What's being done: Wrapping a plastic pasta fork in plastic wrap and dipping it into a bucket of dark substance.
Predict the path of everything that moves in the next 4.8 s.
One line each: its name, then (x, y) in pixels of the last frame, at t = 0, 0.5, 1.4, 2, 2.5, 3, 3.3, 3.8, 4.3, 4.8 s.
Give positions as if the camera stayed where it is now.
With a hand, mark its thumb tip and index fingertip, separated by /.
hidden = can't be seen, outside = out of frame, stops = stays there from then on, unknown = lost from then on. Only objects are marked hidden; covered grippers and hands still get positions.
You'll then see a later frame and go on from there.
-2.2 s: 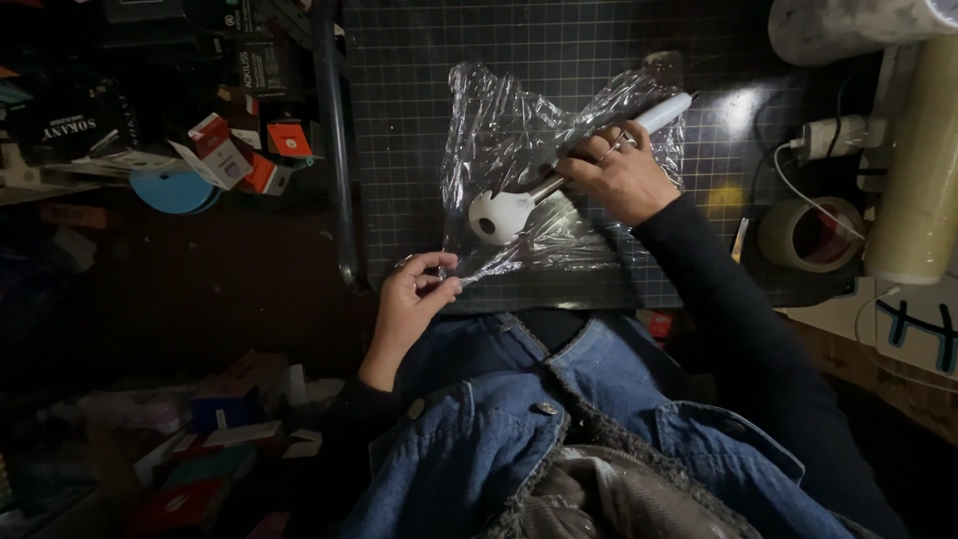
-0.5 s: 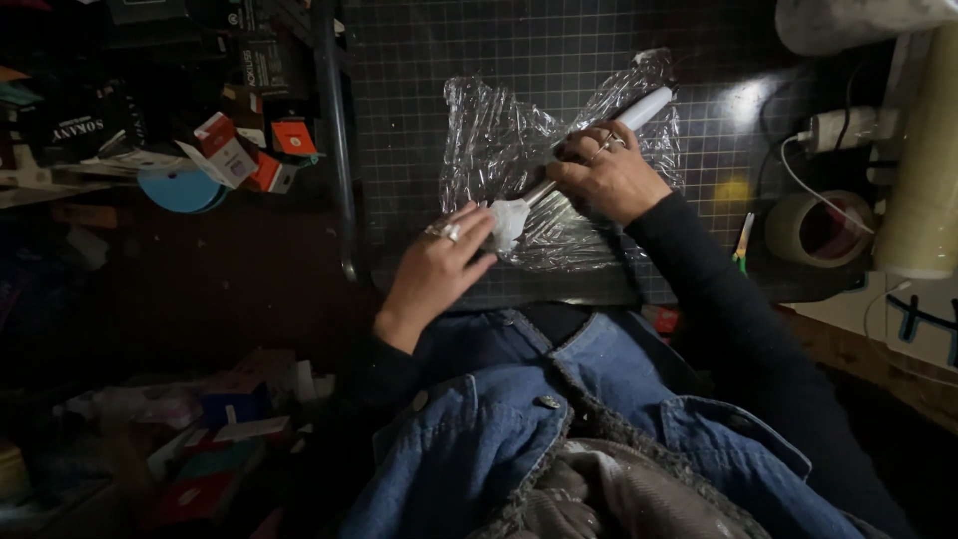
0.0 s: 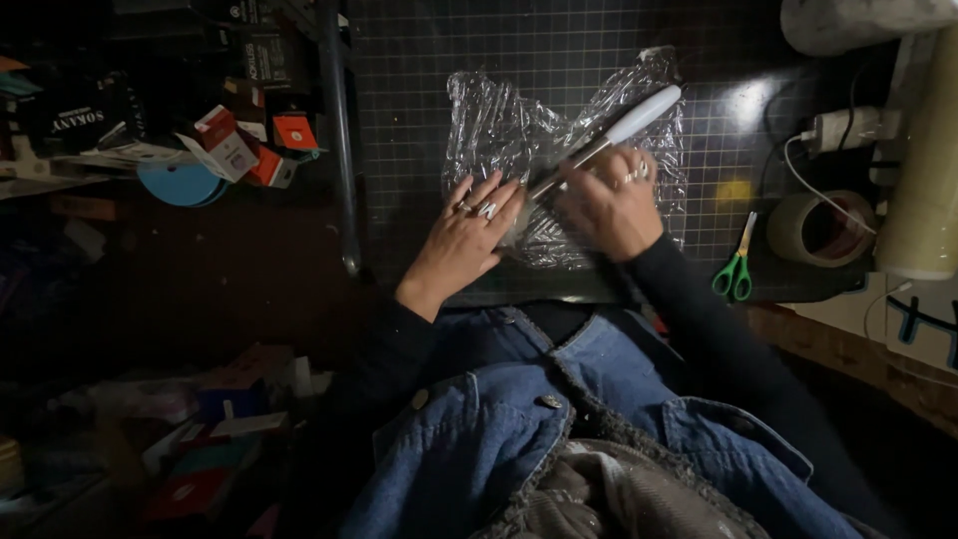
left hand: (496, 251)/(521, 194) (501, 232)/(529, 189) (520, 243)/(501, 212) (506, 221)/(496, 225) (512, 222)/(513, 206) (511, 209)/(510, 196) (508, 209)/(519, 193) (545, 252)/(524, 191) (532, 236)/(523, 201) (531, 226)/(518, 194)
right hand: (557, 198)/(560, 167) (516, 257)/(533, 255) (517, 218)/(522, 207) (523, 219)/(524, 211) (525, 217)/(532, 212) (572, 170)/(578, 165) (583, 256)/(590, 224) (606, 249)/(608, 244) (663, 158)/(677, 137) (660, 157)/(660, 132)

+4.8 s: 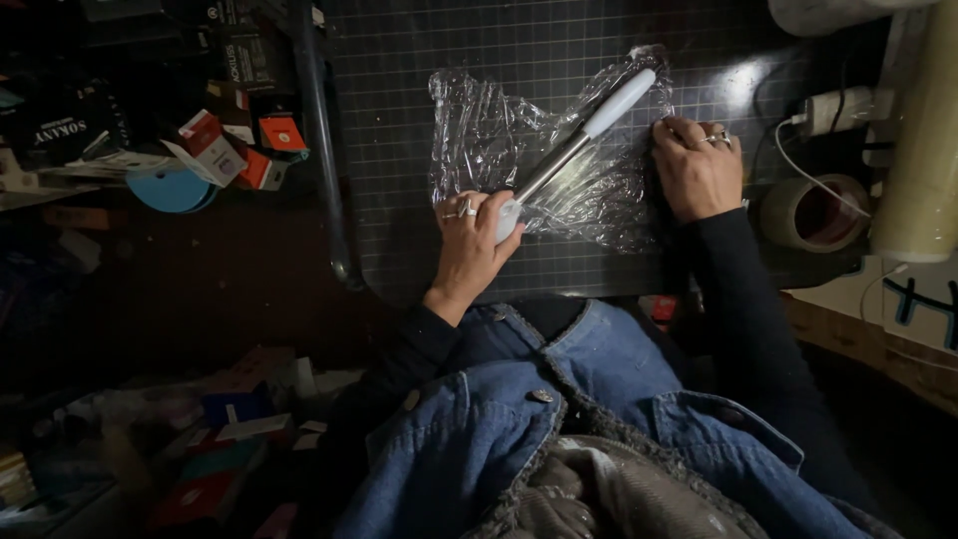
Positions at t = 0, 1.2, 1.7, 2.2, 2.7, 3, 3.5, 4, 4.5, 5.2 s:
clear plastic wrap sheet: (548, 159) (551, 158) (548, 158) (559, 166) (580, 181) (581, 182) (568, 183) (575, 183) (580, 180) (579, 174)
left hand: (526, 223)/(512, 191) (518, 227)/(507, 192) (518, 227)/(504, 195) (519, 227)/(501, 191) (526, 221)/(478, 177) (530, 225)/(474, 176) (511, 228)/(432, 181) (505, 233)/(454, 180) (504, 228)/(479, 190) (504, 225)/(467, 176)
right hand: (655, 149)/(654, 124) (653, 17)/outside (509, 109)/(521, 97) (522, 138)/(524, 125) (561, 200)/(552, 186) (532, 207)/(534, 180) (533, 196)/(550, 186) (553, 231)/(530, 220) (556, 245)/(533, 244) (515, 214)/(495, 201)

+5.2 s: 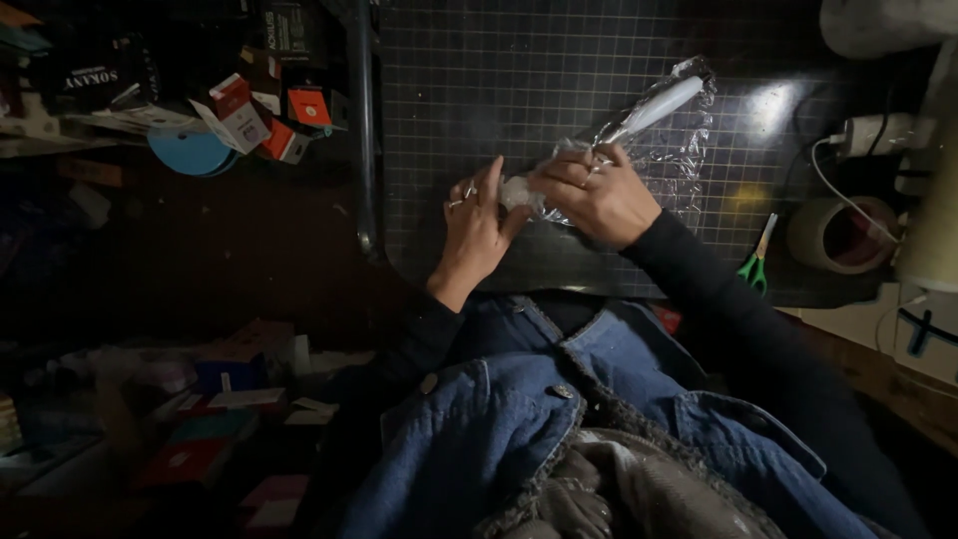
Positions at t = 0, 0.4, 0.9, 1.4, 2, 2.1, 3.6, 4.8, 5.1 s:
white pasta fork with metal shaft: (587, 154) (588, 159) (590, 157) (594, 150) (597, 137) (599, 137) (600, 132) stops
left hand: (531, 210)/(499, 158) (540, 212)/(530, 171) (539, 221)/(549, 185) (543, 213)/(560, 185) (541, 201)/(553, 172) stops
right hand: (548, 196)/(529, 181) (577, 233)/(577, 226) (557, 268)/(567, 262) (640, 150)/(631, 133) (641, 142)/(640, 141) (640, 146)/(638, 145) (679, 79)/(660, 72) (699, 72)/(690, 67) (718, 93)/(714, 87)

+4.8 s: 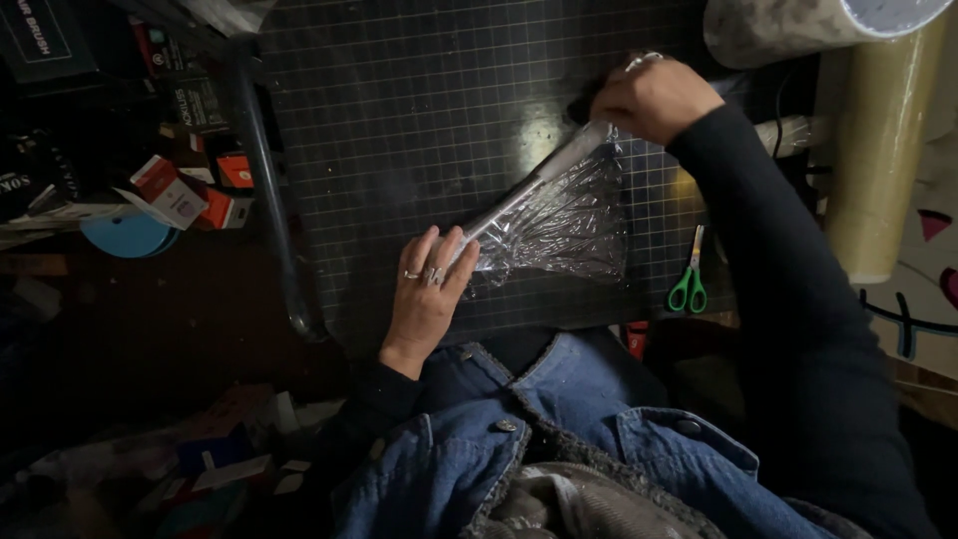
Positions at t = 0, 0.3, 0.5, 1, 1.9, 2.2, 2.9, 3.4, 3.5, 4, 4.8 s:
left hand: (464, 266)/(478, 243) (465, 265)/(476, 241) (465, 265)/(475, 242) (468, 266)/(475, 241) (467, 267)/(475, 242) (471, 266)/(477, 242) (472, 280)/(478, 267) (474, 303)/(485, 285) (482, 314)/(487, 293) (422, 291)/(417, 274) (468, 259)/(455, 226)
right hand: (607, 111)/(598, 107) (629, 130)/(624, 124) (624, 143)/(618, 134) (659, 105)/(672, 100) (565, 187)/(582, 105) (535, 177)/(536, 104) (519, 164)/(515, 117) (520, 159)/(515, 115) stops

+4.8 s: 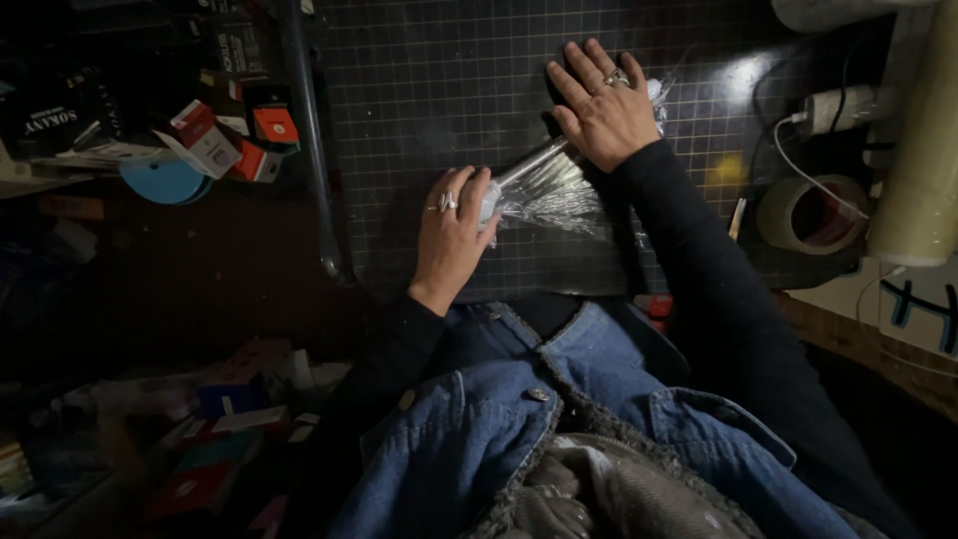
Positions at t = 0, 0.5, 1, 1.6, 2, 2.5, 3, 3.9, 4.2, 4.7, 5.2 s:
clear plastic wrap sheet: (569, 180) (571, 178) (584, 169) stops
left hand: (495, 212)/(486, 173) (513, 222)/(487, 170) (499, 208)/(491, 165) (507, 218)/(490, 168) (503, 224)/(490, 170) (493, 231)/(465, 171) stops
right hand: (556, 110)/(554, 64) (574, 120)/(577, 75) (483, 235)/(509, 206) (527, 235)/(526, 229) (614, 256)/(620, 226) (632, 243)/(633, 233) (639, 260)/(634, 239) (672, 242)/(693, 219) (651, 238)/(673, 213) (641, 237)/(627, 224) (643, 219)/(652, 209)

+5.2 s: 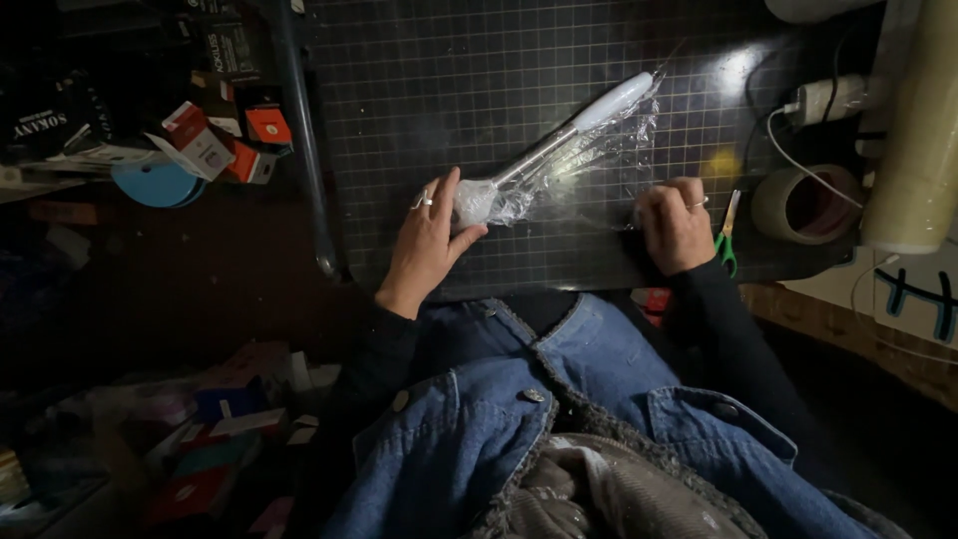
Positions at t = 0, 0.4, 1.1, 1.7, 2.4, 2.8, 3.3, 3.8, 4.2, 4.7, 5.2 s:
white pasta fork with metal shaft: (545, 145) (544, 147) (550, 163) (556, 166) (557, 163) (561, 168) (557, 163) (559, 165) (547, 172) stops
clear plastic wrap sheet: (582, 160) (582, 156) (566, 151) (547, 154) (548, 160) (553, 163) (554, 158) (561, 155) (543, 164) stops
left hand: (487, 229)/(456, 170) (487, 228)/(458, 170) (488, 239)/(477, 191) (493, 244)/(491, 211) (511, 237)/(466, 199) (512, 252)/(477, 199) (505, 246)/(472, 188) (490, 244)/(462, 180) (464, 238)/(445, 175) (479, 242)/(460, 174) (533, 184)/(524, 176)
right hand: (639, 206)/(648, 196) (665, 187)/(664, 184) (630, 104)/(628, 94) (576, 86)/(566, 65) (571, 90)/(570, 80) (563, 109)/(559, 101) (554, 115)/(557, 105) (640, 167)/(660, 117) (630, 152)/(633, 122) (591, 175)/(603, 149) (605, 151)/(609, 146)

